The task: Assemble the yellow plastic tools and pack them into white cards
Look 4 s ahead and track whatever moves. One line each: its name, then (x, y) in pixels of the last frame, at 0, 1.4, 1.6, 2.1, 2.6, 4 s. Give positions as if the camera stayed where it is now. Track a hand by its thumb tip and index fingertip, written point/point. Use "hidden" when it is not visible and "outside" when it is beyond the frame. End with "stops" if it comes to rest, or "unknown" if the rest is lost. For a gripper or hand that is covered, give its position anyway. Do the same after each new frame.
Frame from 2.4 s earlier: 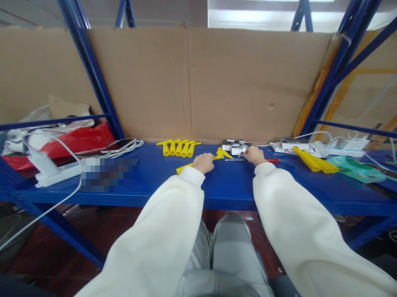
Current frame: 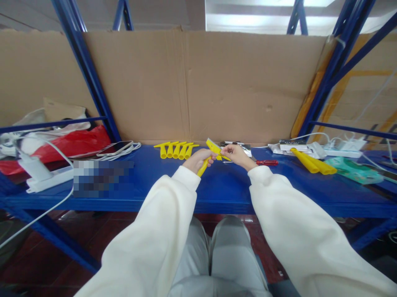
yellow plastic T-shaped scraper tool: (207, 163) (197, 160) (198, 160) (197, 161) hidden (198, 160)
red-handled screwdriver: (255, 163) (253, 162) (254, 162) (244, 162) (240, 162) (240, 161)
left hand: (216, 157)/(215, 154) (204, 159)/(205, 157) stops
right hand: (219, 152)/(220, 153) (258, 165)/(257, 165) (258, 165)/(257, 164) (244, 166)/(245, 164) (241, 164)/(243, 163) (239, 164)/(242, 163)

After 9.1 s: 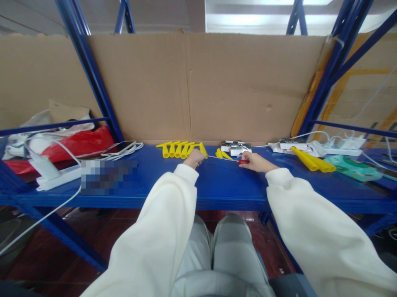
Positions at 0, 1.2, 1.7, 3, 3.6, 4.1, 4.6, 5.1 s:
left hand: (205, 159)/(206, 158) (204, 157)/(205, 158) (203, 159)/(204, 158) (203, 158)/(204, 159) (203, 162)/(207, 158) (206, 163)/(214, 154) (208, 159)/(217, 152) (212, 158)/(219, 153)
right hand: (238, 165)/(241, 162) (239, 163)/(241, 162) (239, 164)/(241, 162) (239, 163)/(241, 164) (239, 164)/(241, 164) (246, 164)/(246, 163) (244, 159)/(240, 158) (242, 158)/(235, 160)

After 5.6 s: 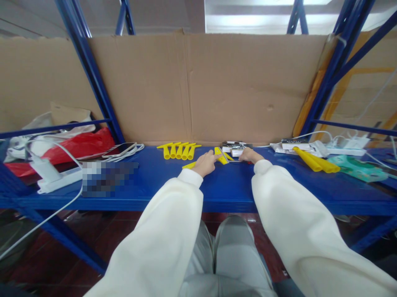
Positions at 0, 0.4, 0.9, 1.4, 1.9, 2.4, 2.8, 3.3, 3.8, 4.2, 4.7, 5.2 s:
right hand: (240, 161)/(240, 158) (237, 159)/(236, 157) (223, 159)/(223, 160) (224, 159)/(222, 160) (224, 159)/(222, 161) (222, 155)/(222, 149) (223, 156)/(221, 154) (227, 152)/(223, 152) (252, 155)/(248, 155) (245, 156)/(242, 156) stops

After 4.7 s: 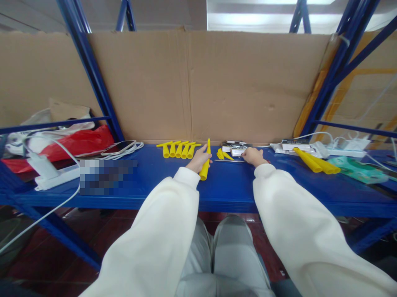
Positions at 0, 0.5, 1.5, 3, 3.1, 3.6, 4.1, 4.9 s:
left hand: (211, 156)/(207, 144) (213, 156)/(207, 143) (212, 156)/(207, 144) (221, 163)/(221, 150) (221, 163)/(221, 150) (223, 164)/(223, 151) (223, 163)/(224, 149) (223, 160)/(225, 146)
right hand: (244, 156)/(241, 157) (243, 157)/(241, 158) (242, 158)/(240, 160) (225, 152)/(229, 148) (224, 153)/(229, 149) (225, 152)/(226, 150) (225, 151)/(228, 151) (224, 148)/(228, 152)

